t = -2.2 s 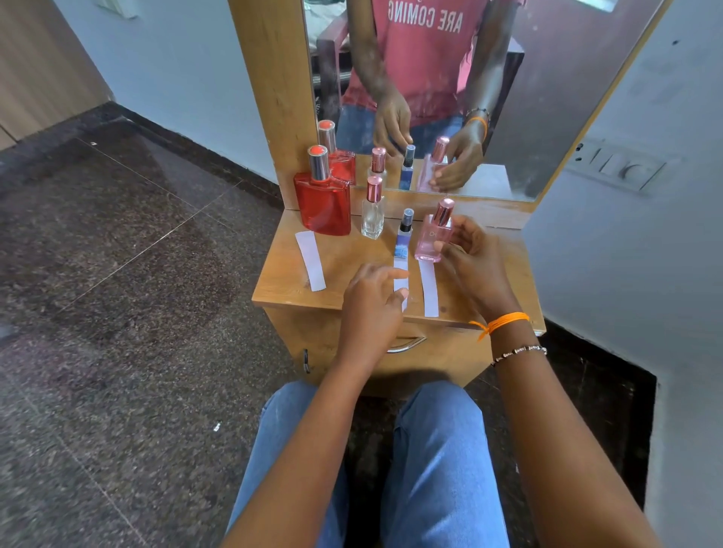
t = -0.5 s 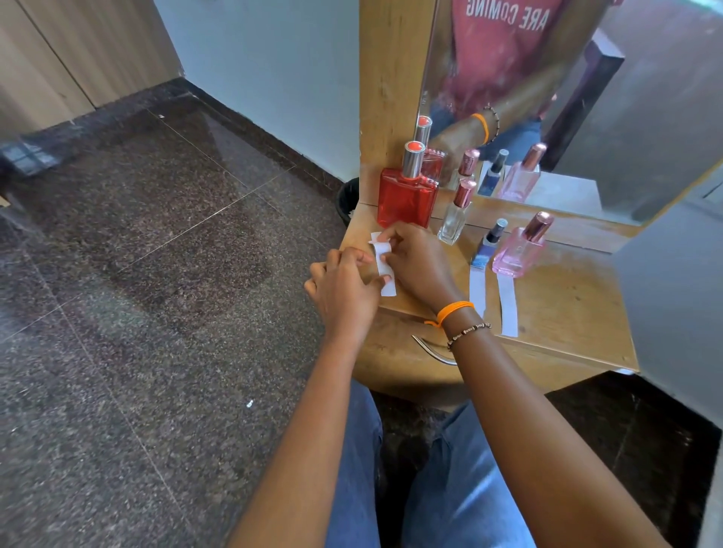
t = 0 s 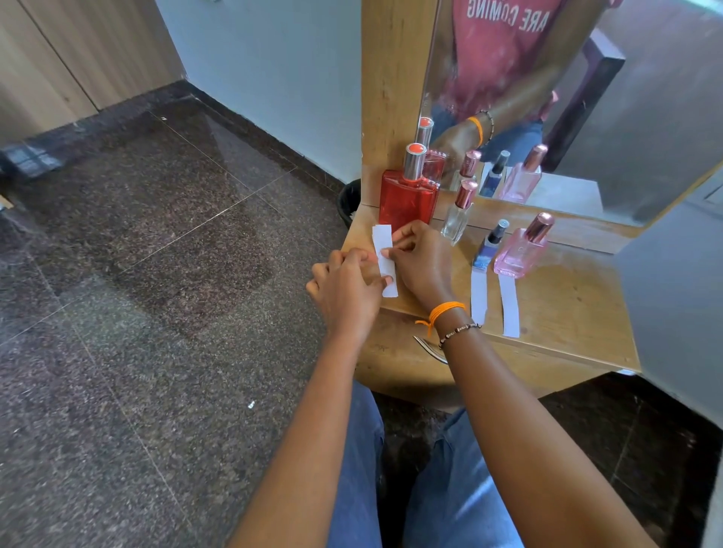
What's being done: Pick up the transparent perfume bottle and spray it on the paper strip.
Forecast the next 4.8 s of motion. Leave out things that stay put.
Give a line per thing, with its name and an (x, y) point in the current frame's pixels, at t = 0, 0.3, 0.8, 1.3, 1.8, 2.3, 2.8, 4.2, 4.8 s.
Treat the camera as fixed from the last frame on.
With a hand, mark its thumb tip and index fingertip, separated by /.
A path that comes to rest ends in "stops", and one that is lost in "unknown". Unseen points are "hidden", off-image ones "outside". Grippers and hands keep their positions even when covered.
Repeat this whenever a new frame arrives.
clear glass perfume bottle: (455, 224) (455, 224) (455, 224) (455, 224) (452, 227) (459, 230) (478, 298) (489, 317) (510, 321)
rose-gold perfume cap: (467, 193) (467, 193) (467, 193) (467, 193) (463, 194) (484, 194) (515, 254) hidden hidden
white paper strip: (385, 260) (385, 265) (410, 263) (447, 297) (451, 284) (451, 284) (451, 284) (451, 284) (463, 297)
left hand: (389, 274)/(371, 255) (389, 273)/(370, 253) (397, 259)/(391, 247) (428, 295)/(434, 278) (432, 290)/(434, 271) (468, 260)/(447, 208) (487, 305)/(481, 298) (430, 270)/(435, 252) (442, 271)/(437, 243)
right hand: (386, 252)/(392, 242) (387, 252)/(391, 247) (411, 242)/(423, 238) (468, 243)/(467, 224) (470, 204)/(472, 186) (486, 209)/(491, 190) (511, 256)/(510, 251) (492, 294)/(494, 258) (522, 287)/(500, 258)

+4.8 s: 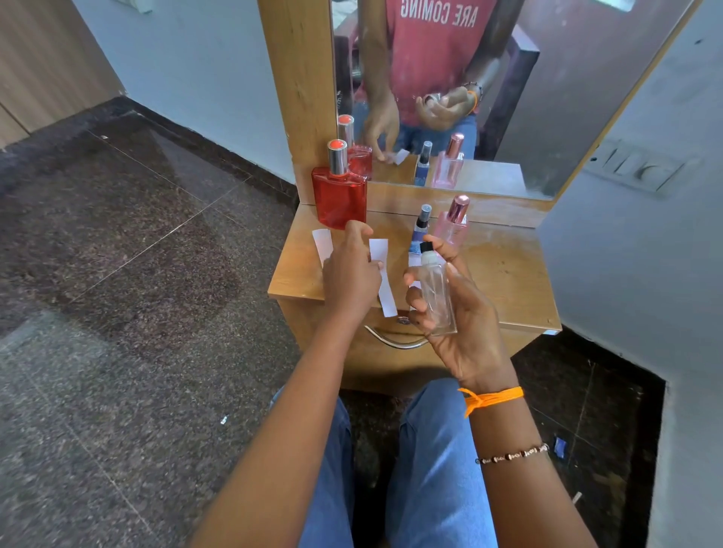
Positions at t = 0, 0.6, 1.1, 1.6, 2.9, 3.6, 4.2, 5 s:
clear glass perfume bottle: (436, 296) (438, 312) (427, 285) (428, 284) (528, 289) (537, 293) (523, 294) (461, 313)
rose-gold perfume cap: hidden hidden hidden hidden (498, 280) (505, 282) (482, 290) (449, 269)
white paper strip: (382, 277) (383, 298) (398, 311) (400, 309) (469, 303) (483, 287) stops
left hand: (379, 259)/(371, 232) (382, 270)/(389, 270) (403, 287)/(406, 273) (405, 284)/(408, 272) (459, 287)/(459, 276) (476, 277)/(475, 261) (479, 311)/(478, 283) (455, 276)/(454, 256)
right hand: (441, 263)/(420, 239) (420, 287)/(428, 248) (412, 288)/(404, 245) (411, 286)/(407, 250) (489, 282)/(533, 255) (498, 286)/(544, 257) (476, 293)/(524, 254) (431, 309)/(484, 294)

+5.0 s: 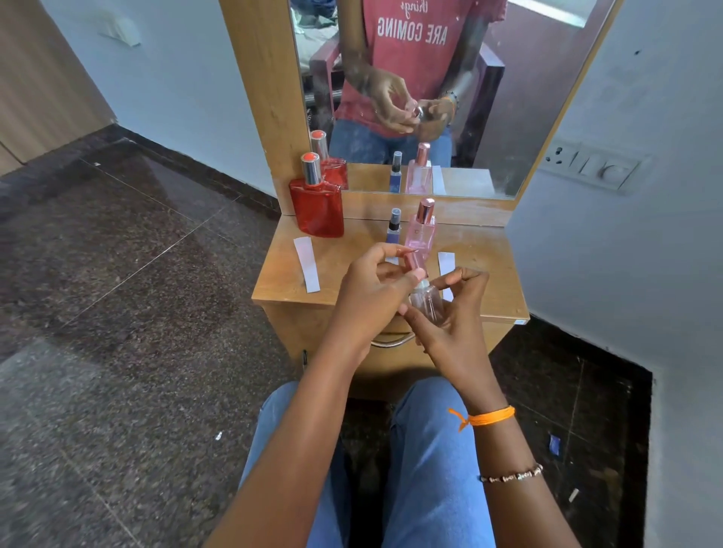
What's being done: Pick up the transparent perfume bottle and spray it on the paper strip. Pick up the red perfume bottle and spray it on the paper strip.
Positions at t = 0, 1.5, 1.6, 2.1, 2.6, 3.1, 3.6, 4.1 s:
clear glass perfume bottle: (427, 304) (430, 291) (433, 288) (466, 247) (452, 243) stops
rose-gold perfume cap: (413, 263) (444, 251) (447, 249) (480, 215) (461, 215) stops
left hand: (420, 270)/(418, 251) (431, 301)/(410, 239) (436, 296)/(413, 239) (434, 298)/(437, 275) (423, 292)/(429, 273) (383, 284)/(389, 272) (309, 275)/(296, 270) (310, 275)/(295, 253)
right hand: (401, 302)/(446, 284) (421, 273)/(444, 231) (424, 290)/(441, 244) (462, 251)/(483, 209) (448, 247)/(465, 210) (442, 257)/(444, 245) (322, 257)/(312, 247) (312, 253)/(302, 246)

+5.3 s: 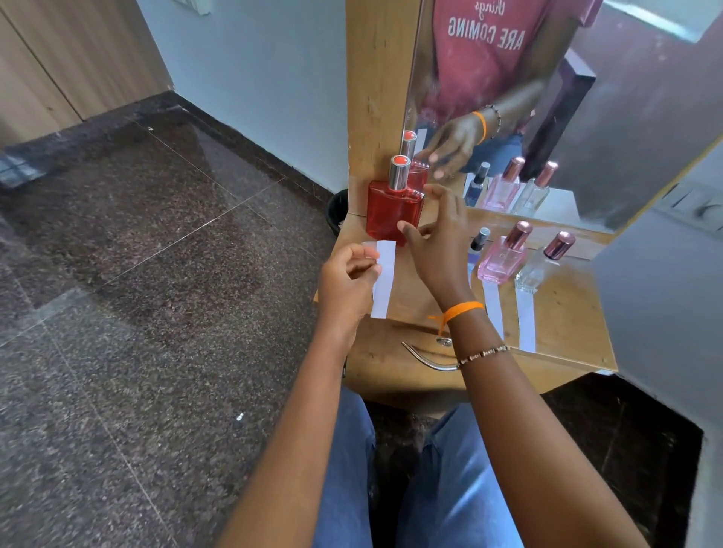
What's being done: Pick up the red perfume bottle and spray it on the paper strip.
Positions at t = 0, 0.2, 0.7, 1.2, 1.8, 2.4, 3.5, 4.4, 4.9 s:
red perfume bottle: (393, 212) (393, 213) (435, 255) (482, 281) (465, 297) (457, 304) (462, 339) (447, 317) (449, 319)
silver perfume cap with red top: (399, 172) (399, 173) (450, 205) (505, 233) (491, 245) (493, 251) (495, 287) (488, 272) (502, 257)
white paper strip: (383, 279) (379, 284) (384, 288) (416, 290) (420, 276) stops
left hand: (375, 267)/(380, 255) (373, 269)/(388, 260) (394, 273)/(394, 262) (414, 289)/(423, 273) (464, 283)/(466, 265) (459, 286)/(462, 268) (461, 324)/(464, 300) (440, 307)/(444, 287) (443, 305)/(449, 285)
right hand: (402, 223)/(422, 191) (401, 219)/(411, 196) (449, 258)/(459, 231) (494, 283)/(512, 254) (479, 294)/(493, 271) (472, 256)/(481, 257) (479, 293)/(464, 254) (476, 283)/(463, 245) (476, 265)/(483, 232)

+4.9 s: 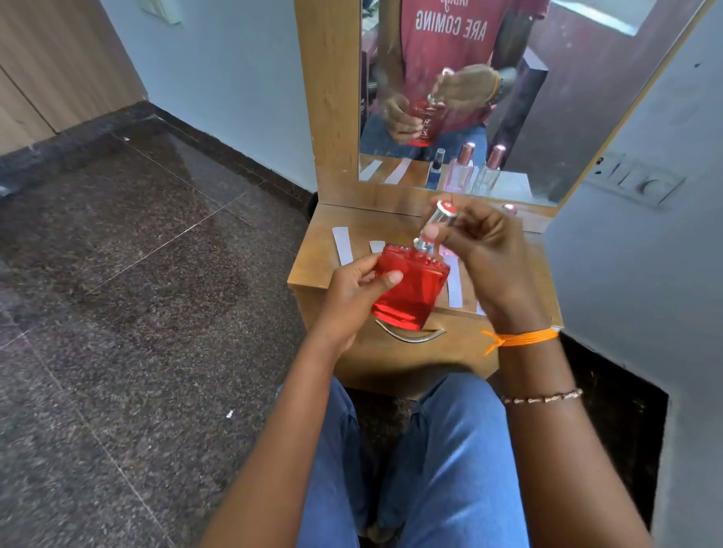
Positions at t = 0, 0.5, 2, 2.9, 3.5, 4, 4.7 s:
red perfume bottle: (408, 287) (405, 285) (439, 296) (460, 313) (454, 307) (442, 291) (448, 291)
silver perfume cap with red top: (439, 220) (474, 261) (513, 285) stops
white paper strip: (376, 247) (376, 247) (382, 269) (412, 294) (406, 297) (410, 312) (415, 310)
left hand: (401, 275)/(406, 257) (399, 277)/(398, 254) (379, 252)/(372, 239) (415, 281)/(419, 274) (402, 275)/(406, 263) (410, 290)/(413, 272) (412, 292)/(415, 273)
right hand: (423, 233)/(427, 203) (469, 271)/(462, 254) (443, 277)/(456, 235) (433, 290)/(468, 236) (419, 300)/(439, 240) (427, 301)/(421, 256) (433, 301)/(431, 249)

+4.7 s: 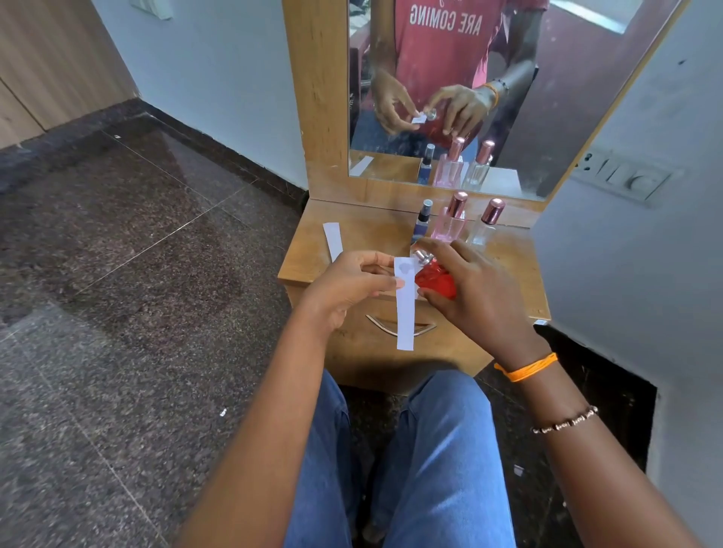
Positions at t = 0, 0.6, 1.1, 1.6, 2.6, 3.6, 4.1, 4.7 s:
red perfume bottle: (437, 284) (437, 304) (432, 303) (442, 291) (436, 304) (424, 301) (419, 301) (416, 301)
silver perfume cap with red top: (500, 277) (500, 277) (500, 277) (500, 277) (473, 250) (447, 250) (444, 254) (441, 253)
white paper strip: (404, 303) (388, 266) (388, 263) (391, 250) stops
left hand: (401, 284)/(404, 266) (388, 249)/(380, 234) (388, 242)/(378, 230) (407, 251)/(421, 249) (434, 295)/(432, 272) (418, 285)/(420, 267) (413, 287)/(413, 264) (411, 287)/(415, 265)
right hand: (422, 294)/(420, 242) (409, 300)/(427, 245) (404, 300)/(421, 247) (424, 269)/(453, 225) (471, 250)/(474, 225) (449, 252)/(442, 222) (444, 253)/(444, 238) (436, 258)/(438, 226)

